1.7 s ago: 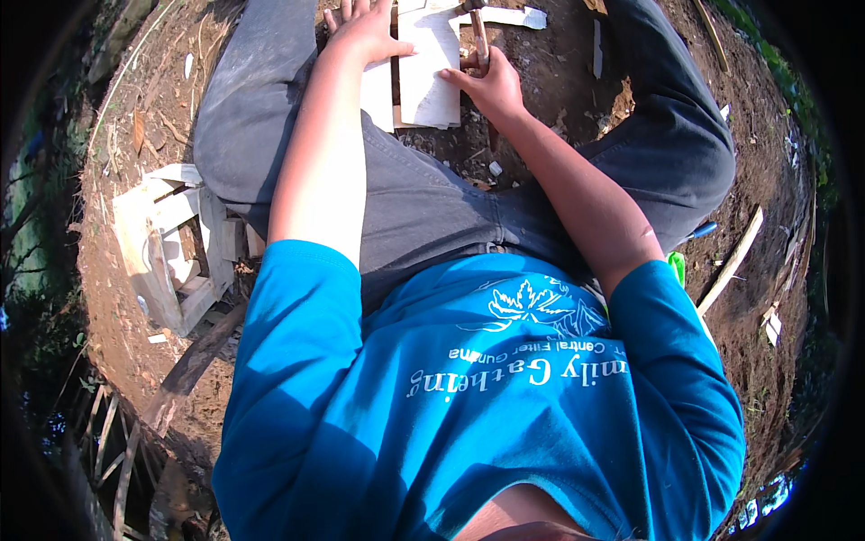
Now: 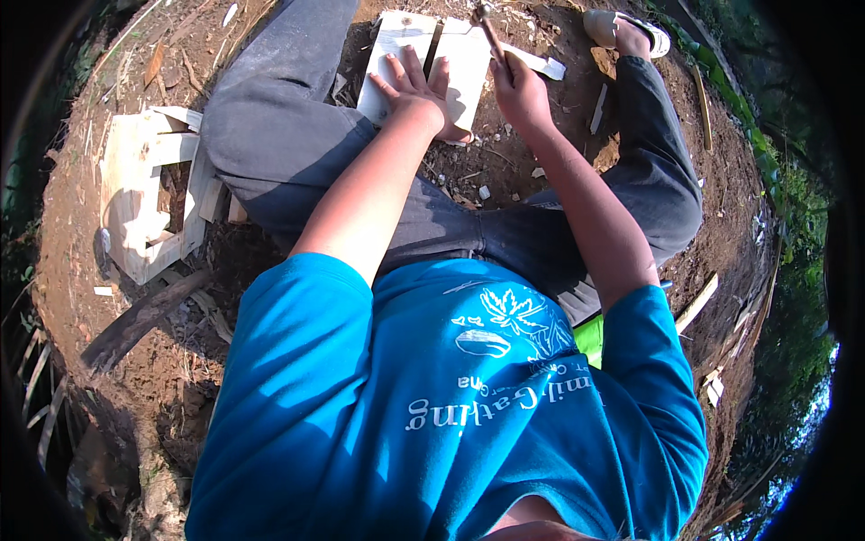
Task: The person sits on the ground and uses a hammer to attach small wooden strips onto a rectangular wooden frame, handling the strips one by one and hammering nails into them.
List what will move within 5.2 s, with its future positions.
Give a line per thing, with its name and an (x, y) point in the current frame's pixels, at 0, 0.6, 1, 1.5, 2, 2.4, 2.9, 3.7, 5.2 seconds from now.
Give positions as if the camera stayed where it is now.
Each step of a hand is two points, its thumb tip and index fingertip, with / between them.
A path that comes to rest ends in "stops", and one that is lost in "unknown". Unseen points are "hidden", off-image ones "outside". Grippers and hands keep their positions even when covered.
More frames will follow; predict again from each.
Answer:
hammer with wooden handle: (499, 54) (564, 15) (564, 16) (538, 52) (529, 35) (511, 40) (520, 39) (563, 37) (529, 45)
right hand: (503, 58)/(510, 50) (529, 38)/(534, 19) (532, 40)/(532, 20) (537, 57)/(521, 55) (526, 52)/(514, 46) (518, 44)/(500, 51) (526, 45)/(512, 48) (533, 62)/(526, 44) (514, 65)/(516, 44)

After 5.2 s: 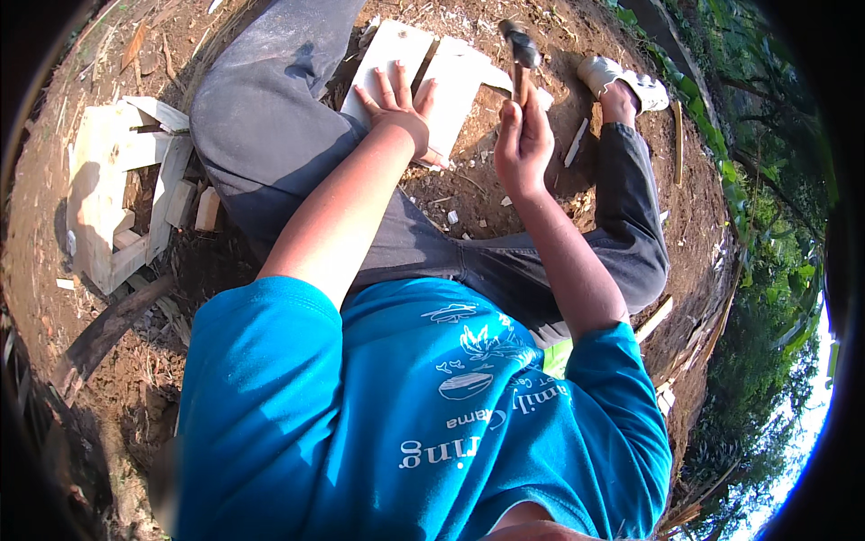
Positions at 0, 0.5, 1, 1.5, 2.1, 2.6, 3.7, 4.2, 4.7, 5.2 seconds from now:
hammer with wooden handle: (522, 81) (521, 76) (516, 68) (504, 84) (491, 78) (509, 62) (489, 57) (521, 64) (503, 94) (538, 79)
left hand: (439, 163)/(429, 80) (439, 163)/(429, 78) (441, 165)/(427, 81) (440, 163)/(426, 77) (438, 165)/(427, 79) (438, 162)/(428, 79) (398, 142)/(453, 99) (418, 155)/(474, 117) (446, 182)/(467, 113) (448, 148)/(440, 88)
right hand: (503, 101)/(508, 78) (491, 98)/(497, 77) (500, 94)/(503, 81) (499, 96)/(484, 93) (481, 97)/(479, 92) (508, 73)/(509, 76) (469, 55)/(481, 55) (503, 70)/(510, 75) (498, 111)/(501, 103) (513, 95)/(519, 81)

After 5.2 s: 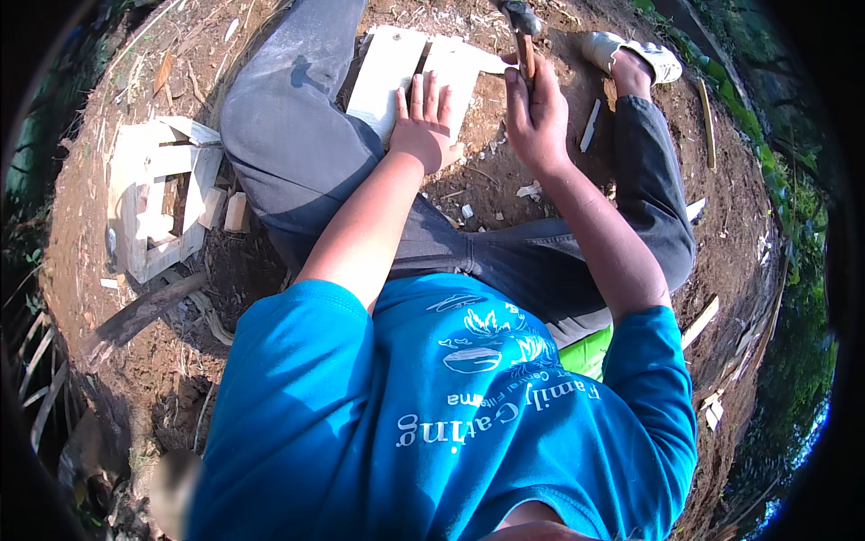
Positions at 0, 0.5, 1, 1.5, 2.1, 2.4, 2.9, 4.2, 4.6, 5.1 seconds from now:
hammer with wooden handle: (526, 57) (489, 74) (525, 52) (496, 72) (503, 68) (504, 62) (521, 63) (476, 66) (513, 42) (484, 51)
left hand: (461, 143)/(445, 84) (460, 143)/(452, 86) (460, 145)/(453, 88) (464, 135)/(426, 67) (450, 146)/(427, 73) unknown
right hand: (503, 77)/(507, 63) (493, 81)/(498, 77) (510, 78)/(513, 74) (496, 87)/(495, 94) (495, 79)/(496, 70) (499, 78)/(502, 77) (499, 82)/(506, 64) (481, 79)/(488, 65) (492, 68)/(495, 51) (488, 73)/(493, 65)

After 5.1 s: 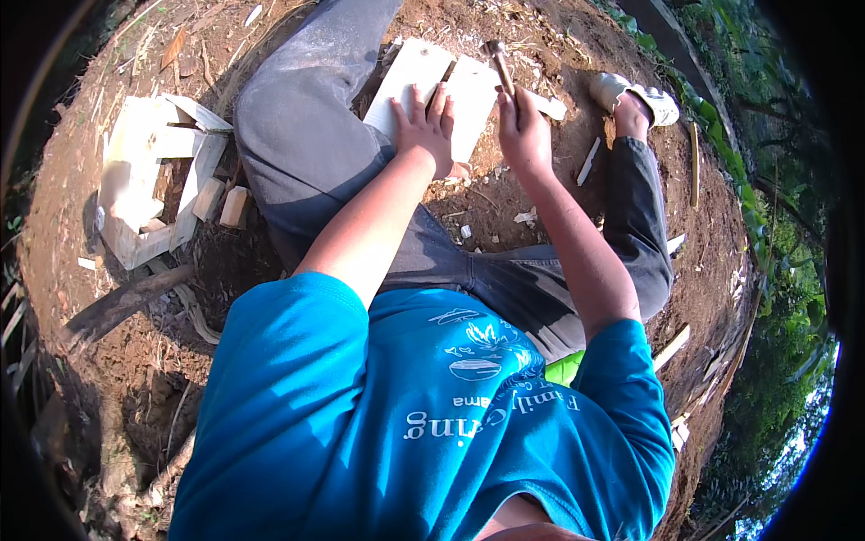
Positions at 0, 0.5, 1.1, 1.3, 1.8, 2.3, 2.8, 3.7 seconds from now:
hammer with wooden handle: (507, 81) (503, 91) (498, 96) (538, 97) (545, 74) (501, 82) (502, 98) (508, 94)

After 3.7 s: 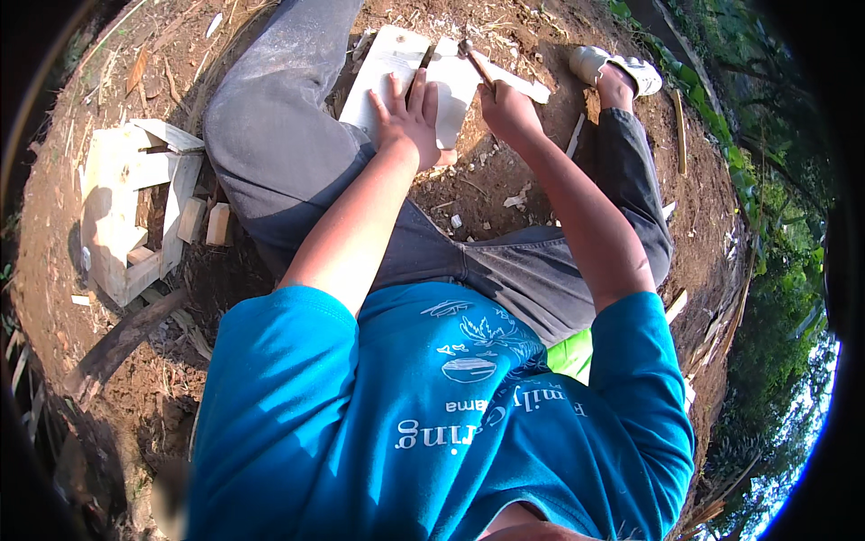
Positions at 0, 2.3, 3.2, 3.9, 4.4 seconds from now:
hammer with wooden handle: (484, 77) (493, 67) (487, 64) (477, 43) (477, 76)
left hand: (450, 150)/(431, 82) (465, 128)/(433, 75) stops
right hand: (481, 84)/(490, 87) (490, 81)/(488, 91) (482, 78)/(494, 95) (474, 59)/(481, 81) (474, 78)/(485, 101)

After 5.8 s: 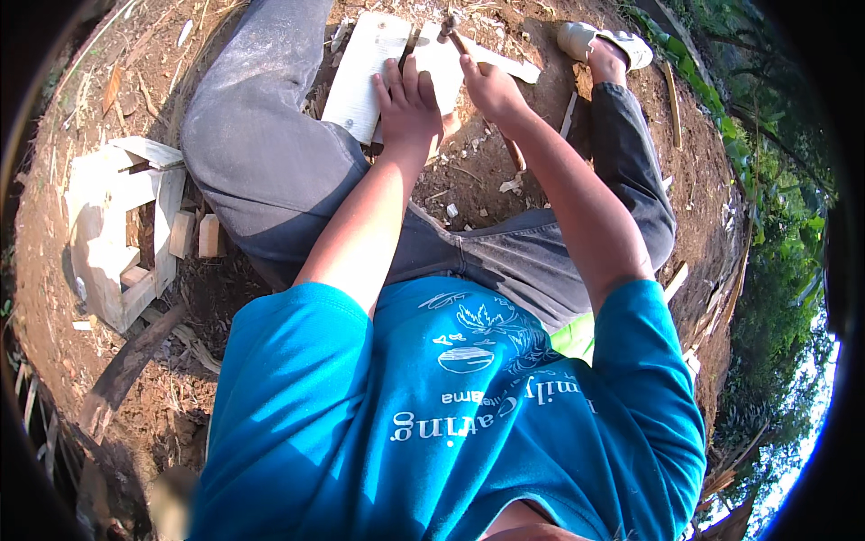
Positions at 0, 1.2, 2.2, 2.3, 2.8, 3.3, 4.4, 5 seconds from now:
hammer with wooden handle: (468, 57) (504, 22) (561, 108) (550, 99) (488, 103) (532, 145) (565, 172) (562, 166)
pale wooden plank frame with protruding strip: (399, 80) (399, 80) (369, 83) (370, 85) (378, 83) (430, 71) (429, 79) (456, 39)
left hand: (451, 110)/(419, 61) (446, 117)/(411, 68) (392, 121)/(391, 56) (396, 121)/(392, 54) (407, 99)/(368, 45) (394, 107)/(366, 38) (432, 153)/(414, 68) (438, 109)/(451, 21)
right hand: (465, 57)/(475, 76) (496, 24)/(487, 31) (550, 86)/(541, 102) (542, 76)/(528, 88) (467, 125)/(484, 123) (490, 178)/(520, 172) (542, 163)/(546, 179) (546, 151)/(540, 166)

